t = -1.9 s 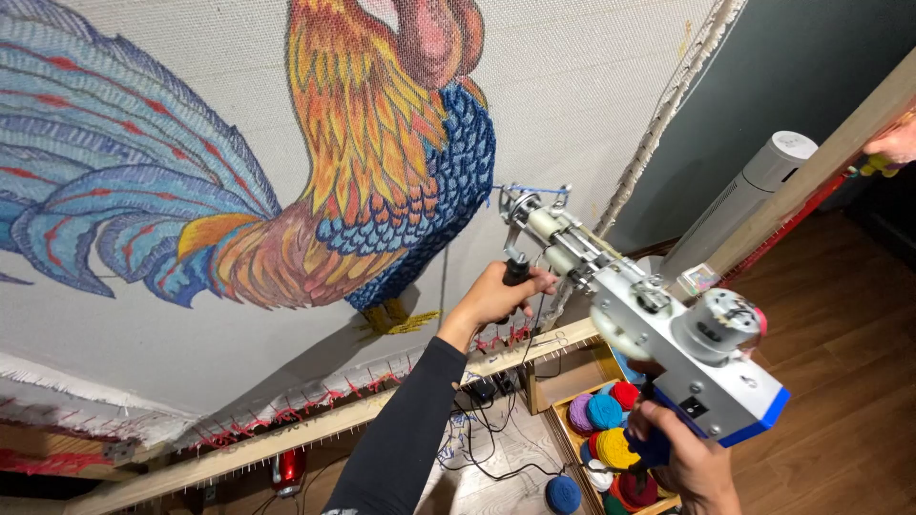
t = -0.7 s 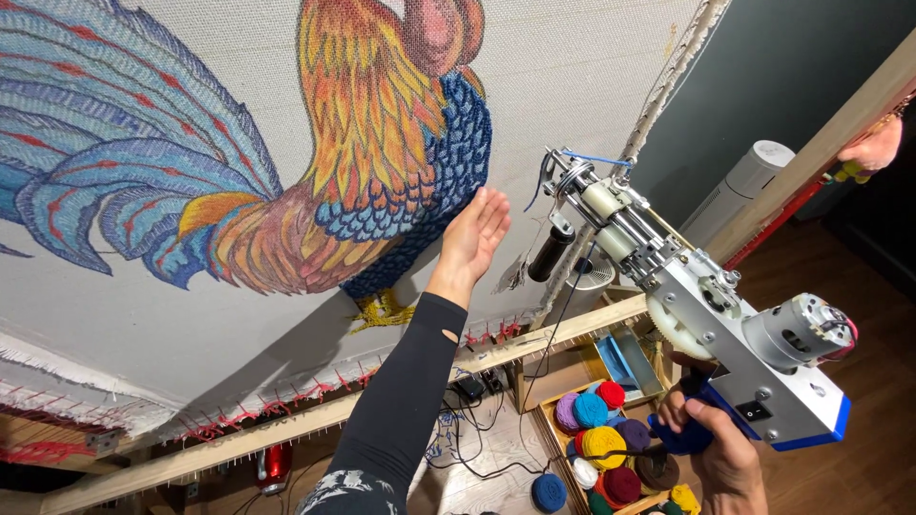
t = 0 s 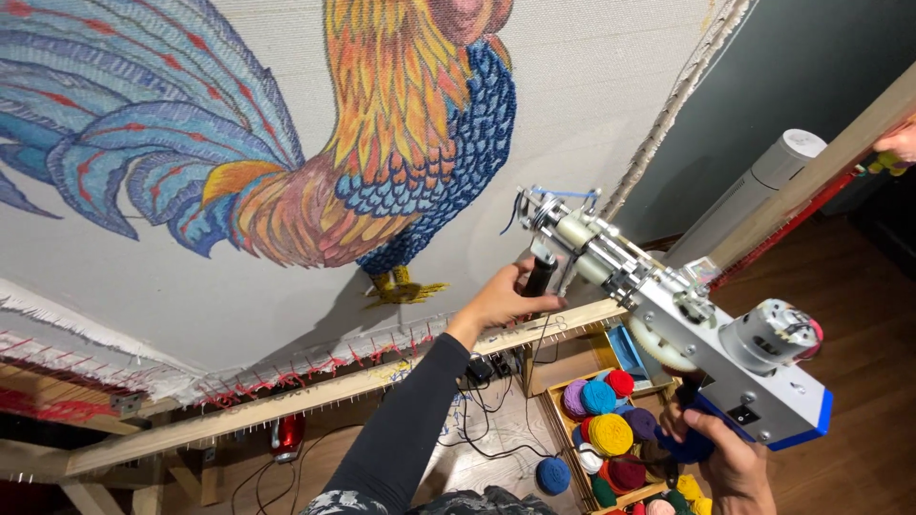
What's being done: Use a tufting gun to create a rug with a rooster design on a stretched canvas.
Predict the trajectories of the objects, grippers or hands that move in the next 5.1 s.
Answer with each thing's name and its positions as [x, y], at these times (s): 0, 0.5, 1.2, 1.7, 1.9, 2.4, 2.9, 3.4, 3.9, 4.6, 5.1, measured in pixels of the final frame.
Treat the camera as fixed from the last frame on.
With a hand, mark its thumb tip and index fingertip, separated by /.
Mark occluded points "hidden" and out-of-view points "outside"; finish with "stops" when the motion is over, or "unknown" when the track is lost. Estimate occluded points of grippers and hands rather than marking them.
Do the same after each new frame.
silver and blue tufting gun: [681, 329] [679, 330] [709, 309] [728, 318] [713, 315] [649, 302] [594, 307] [585, 307] [583, 306] [580, 305] [548, 300]
left hand: [557, 305]/[553, 266] [569, 295]/[574, 277] [602, 286]/[605, 270] [594, 298]/[591, 298] [591, 299]/[584, 300] [539, 286]/[541, 286] [504, 292]/[504, 297] [495, 300]/[490, 308] [488, 307]/[481, 312] [486, 307]/[479, 311] [475, 279]/[461, 288]
right hand: [691, 416]/[682, 385] [696, 419]/[683, 393] [699, 390]/[679, 376] unknown

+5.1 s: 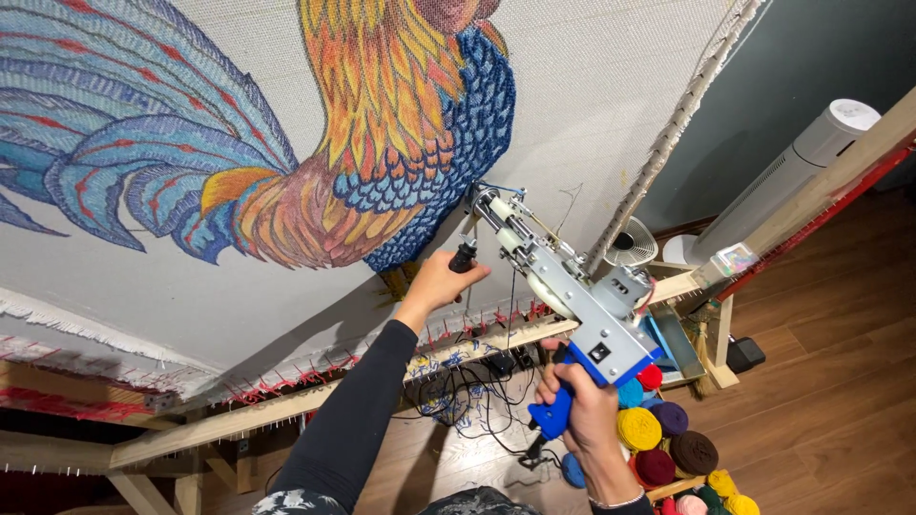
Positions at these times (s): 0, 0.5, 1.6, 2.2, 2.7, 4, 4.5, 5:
silver and blue tufting gun: [564, 290] [550, 292] [563, 288] [562, 286] [563, 283] [571, 271] [573, 270] [589, 272]
left hand: [488, 270]/[474, 281] [469, 256]/[452, 273] [485, 245]/[473, 264] [495, 240]/[487, 258] [483, 241]/[468, 261] [503, 223]/[497, 242] [496, 228]/[486, 248] [517, 221]/[514, 233]
right hand: [561, 367]/[546, 346] [539, 363]/[531, 355] [551, 360]/[544, 349] [551, 361]/[547, 343] [548, 360]/[540, 349] [562, 348]/[556, 332] [554, 355]/[545, 345] [577, 353]/[569, 340]

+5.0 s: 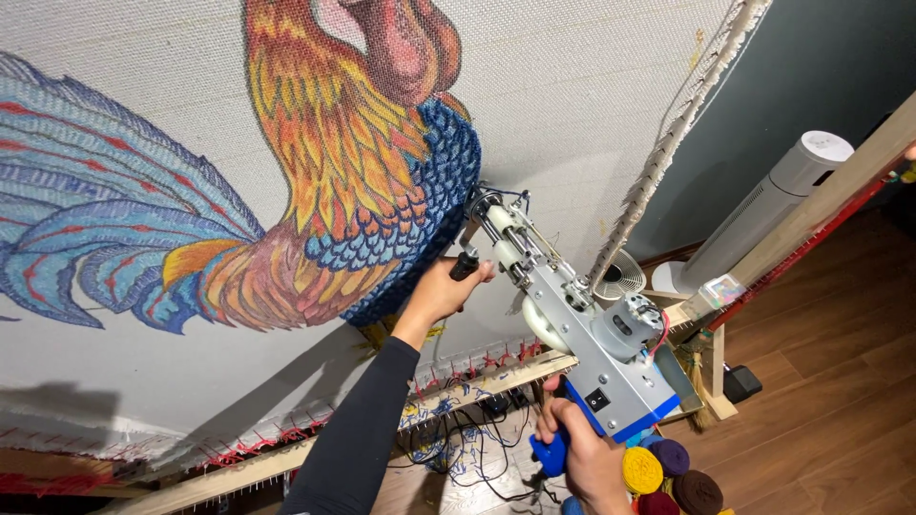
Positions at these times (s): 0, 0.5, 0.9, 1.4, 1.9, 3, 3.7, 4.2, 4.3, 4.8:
silver and blue tufting gun: [565, 315] [658, 309] [692, 293] [706, 280] [710, 279] [720, 286] [637, 319] [480, 330] [467, 334] [460, 345]
left hand: [492, 266]/[491, 276] [562, 286]/[571, 288] [571, 271]/[576, 259] [443, 232]/[457, 230] [468, 258]/[471, 264] [472, 249]/[465, 252] [527, 302]/[533, 303] [409, 334]/[412, 341] [396, 338]/[401, 347] [390, 344]/[391, 355]
right hand: [558, 402]/[550, 388] [679, 404]/[663, 381] [716, 394]/[686, 360] [727, 378]/[699, 355] [731, 378]/[697, 340] [742, 389]/[709, 353] [691, 412]/[664, 378] [508, 240]/[502, 209] [487, 238]/[489, 200] [473, 225]/[476, 195]

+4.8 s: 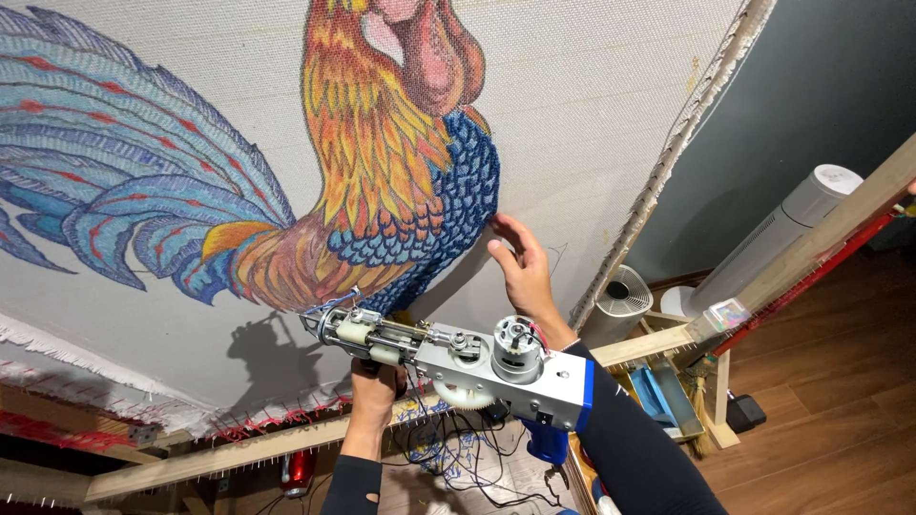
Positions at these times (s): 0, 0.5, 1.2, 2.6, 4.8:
silver and blue tufting gun: [465, 362] [469, 368] [465, 372] [774, 395] [612, 394]
left hand: [396, 354]/[396, 364] [397, 352]/[400, 362] [403, 349]/[405, 332] [651, 377]/[635, 362] [509, 359]/[502, 366]
right hand: [490, 245]/[495, 216] [486, 249]/[495, 214] [482, 262]/[501, 212] [818, 486]/[808, 447] outside/[618, 485]

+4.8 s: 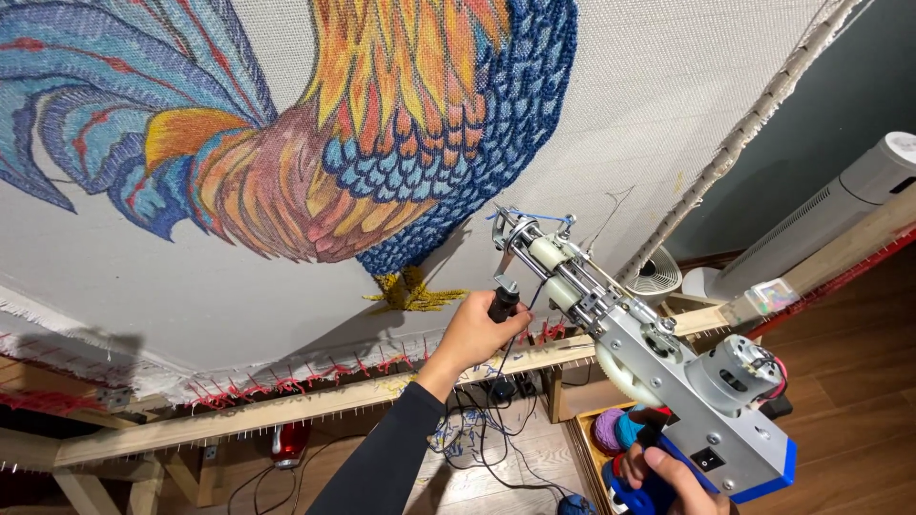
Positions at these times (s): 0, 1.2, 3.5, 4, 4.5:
silver and blue tufting gun: [648, 359] [626, 351] [624, 347] [690, 362] [622, 372]
left hand: [530, 315]/[521, 322] [517, 319]/[505, 316] [521, 285]/[508, 279] [568, 304]/[577, 304] [493, 323]/[496, 331]
right hand: [657, 495]/[643, 459] [628, 454]/[609, 419] unknown

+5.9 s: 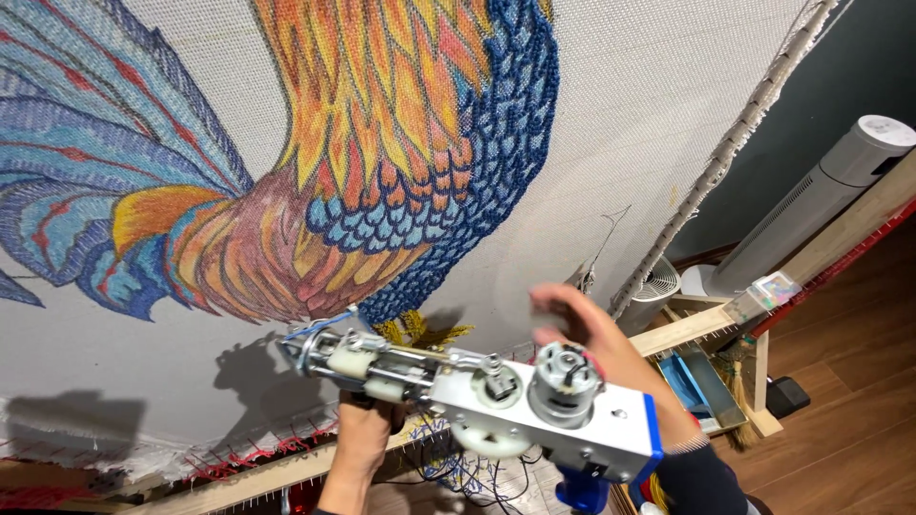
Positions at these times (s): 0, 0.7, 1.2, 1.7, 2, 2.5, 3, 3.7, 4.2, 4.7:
silver and blue tufting gun: [487, 401] [675, 365] [678, 357] [669, 347] [663, 343] [626, 337] [623, 336] [655, 342] [703, 345] [738, 350]
left hand: [394, 381]/[397, 378] [539, 324]/[542, 325] [547, 317]/[555, 318] [543, 318]/[543, 319] [540, 316]/[539, 318] [521, 292]/[519, 306] [513, 285]/[516, 292] [548, 299]/[528, 262] [583, 297]/[582, 264] [599, 293]/[598, 297]
right hand: [543, 344]/[537, 306] [694, 449]/[687, 420] [689, 447]/[668, 422] [681, 444]/[658, 417] [674, 439]/[653, 414] [618, 433]/[606, 417] [611, 430]/[606, 423] [661, 442]/[642, 411] [712, 452]/[685, 412] [754, 457]/[713, 412]

